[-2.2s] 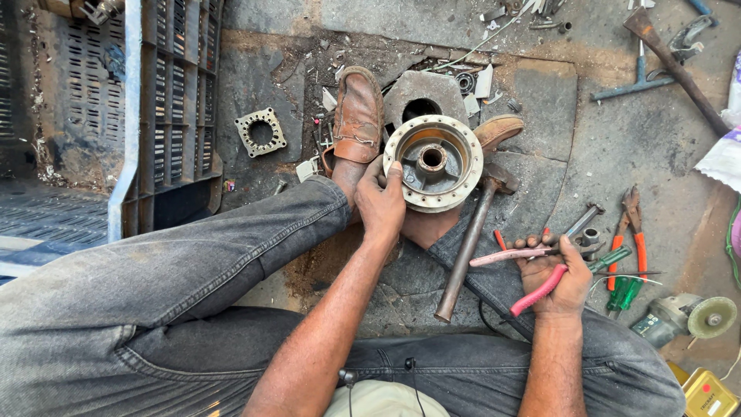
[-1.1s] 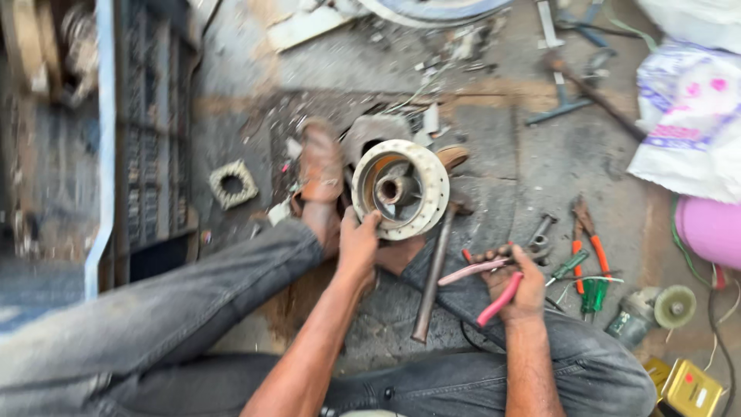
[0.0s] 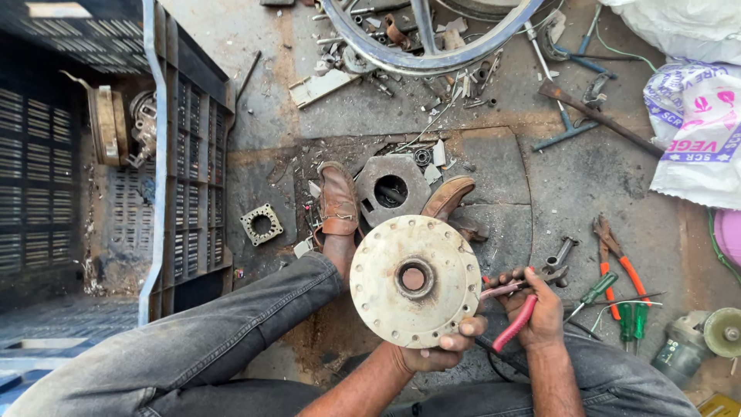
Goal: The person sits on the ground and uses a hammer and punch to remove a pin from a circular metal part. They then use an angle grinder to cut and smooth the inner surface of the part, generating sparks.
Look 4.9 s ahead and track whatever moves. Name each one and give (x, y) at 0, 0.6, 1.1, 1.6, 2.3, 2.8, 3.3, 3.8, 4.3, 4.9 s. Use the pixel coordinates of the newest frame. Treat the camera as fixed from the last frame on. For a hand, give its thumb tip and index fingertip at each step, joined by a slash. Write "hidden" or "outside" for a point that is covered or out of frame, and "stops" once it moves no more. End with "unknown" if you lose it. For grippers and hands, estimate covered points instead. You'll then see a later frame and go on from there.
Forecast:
round metal wheel hub: (415, 280) (413, 284) (366, 206) (384, 191) (382, 190) (393, 197) (395, 194) (394, 193) (398, 191) (401, 191)
pink-handled pliers: (518, 299) (522, 297) (516, 300) (518, 297) (516, 296) (505, 299) (528, 256) (524, 253) (528, 241) (517, 223)
small metal sleeve: (551, 263) (551, 263) (551, 263) (551, 263) (551, 263) (551, 263) (569, 229) (541, 209) (518, 180) (522, 164)
left hand: (437, 280)/(478, 303) (432, 271)/(465, 303) (366, 228)/(371, 217) (383, 227)/(363, 221) (367, 211)/(344, 210) (381, 216)/(350, 218) (387, 224)/(358, 209) (389, 218)/(360, 207) stops
right hand: (530, 270)/(517, 277) (529, 266)/(516, 272) (531, 266)/(519, 274) (530, 271)/(518, 276) (529, 270)/(517, 277) (523, 270)/(513, 278) (529, 228)/(527, 233) (515, 233)/(527, 228) (505, 213)/(507, 205) (502, 192)/(511, 168)

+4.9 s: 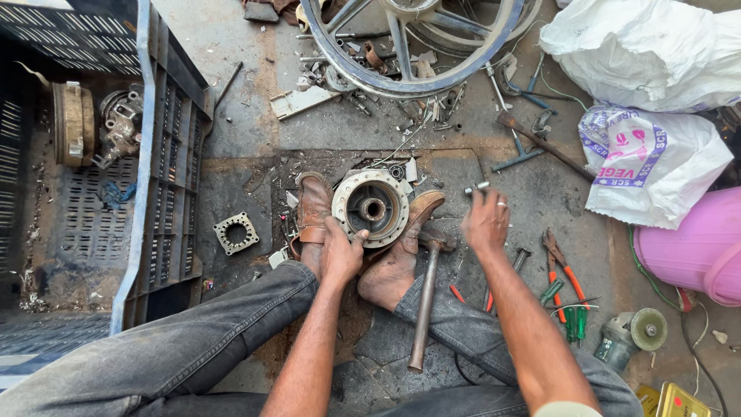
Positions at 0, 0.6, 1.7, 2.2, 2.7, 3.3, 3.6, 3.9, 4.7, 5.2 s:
round metal wheel hub: (370, 208) (372, 208) (373, 199) (376, 202) (374, 203) (381, 214) (377, 229) stops
pink-handled pliers: (478, 242) (469, 227) (469, 227) (460, 237) (522, 213) stops
metal-handled hammer: (426, 294) (428, 293) (499, 158) (511, 188) stops
left hand: (365, 231)/(337, 225) (365, 231)/(337, 221) (367, 220)/(341, 212) (370, 223)/(341, 207) (369, 223)/(338, 208) (372, 242)/(356, 225) (361, 247)/(358, 238) (327, 320)/(348, 297) outside (296, 288)/(299, 232)
right hand: (469, 211)/(477, 189) (427, 264)/(433, 256) (502, 156)/(512, 141) (456, 210)/(482, 189) (483, 199)/(504, 188) (461, 320)/(463, 296) (474, 323)/(479, 299) (493, 347)/(499, 315) (517, 336)/(521, 312) outside

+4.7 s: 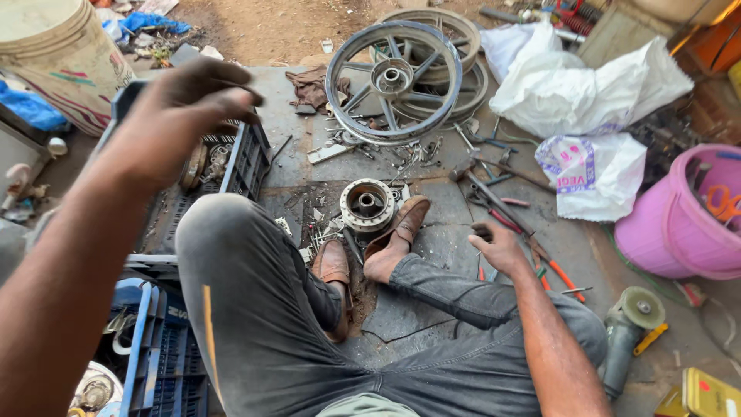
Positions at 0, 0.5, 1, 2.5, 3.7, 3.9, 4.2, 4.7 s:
angle grinder: (628, 330) (628, 330) (613, 341) (551, 197) (547, 205) (540, 185) (520, 216) (498, 230)
left hand: (234, 101)/(243, 85) (285, 127)/(289, 103) (299, 151)/(297, 136) (453, 217)/(444, 200) (418, 240)/(415, 248) (357, 184)/(358, 190) (356, 181)/(349, 184) (359, 179)/(357, 183)
right hand: (469, 237)/(474, 225) (634, 246)/(639, 239) (560, 323)/(597, 337) (465, 152)/(453, 151) (468, 175)/(472, 188) (466, 161)/(472, 172) (449, 181)/(457, 188) (426, 191)/(436, 191)

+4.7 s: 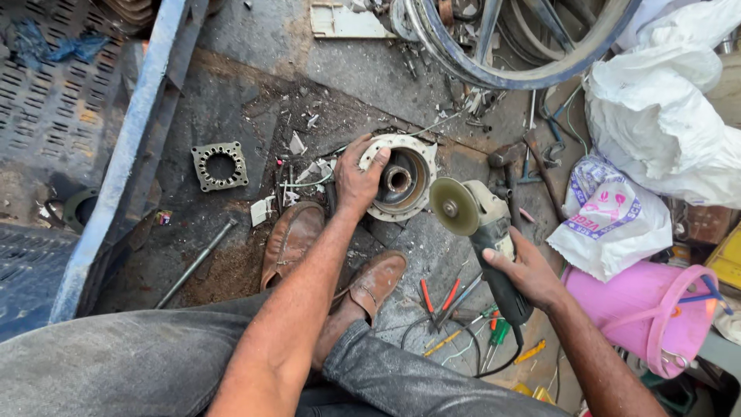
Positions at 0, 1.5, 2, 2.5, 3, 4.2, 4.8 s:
round metal wheel hub: (396, 177) (394, 176) (387, 175) (386, 175) stops
angle grinder: (486, 237) (464, 222) (455, 222) (451, 217) stops
left hand: (388, 150)/(375, 141) (384, 148)/(376, 146) (378, 145)/(375, 144) (381, 143)/(378, 144) (380, 141)/(378, 142) stops
right hand: (486, 253)/(487, 239) (461, 229)/(466, 220) (452, 229)/(461, 220) (446, 225)/(459, 223) stops

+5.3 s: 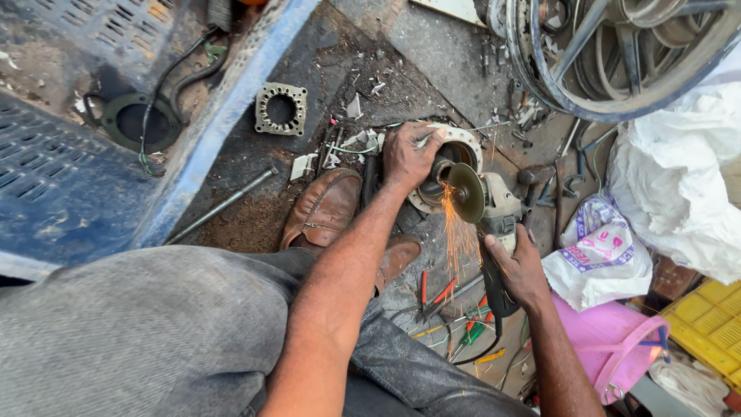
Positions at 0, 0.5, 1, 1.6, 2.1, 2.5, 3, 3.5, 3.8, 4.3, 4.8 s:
left hand: (447, 130)/(436, 127) (450, 126)/(438, 123) (453, 123)/(442, 119) (453, 122)/(444, 116) stops

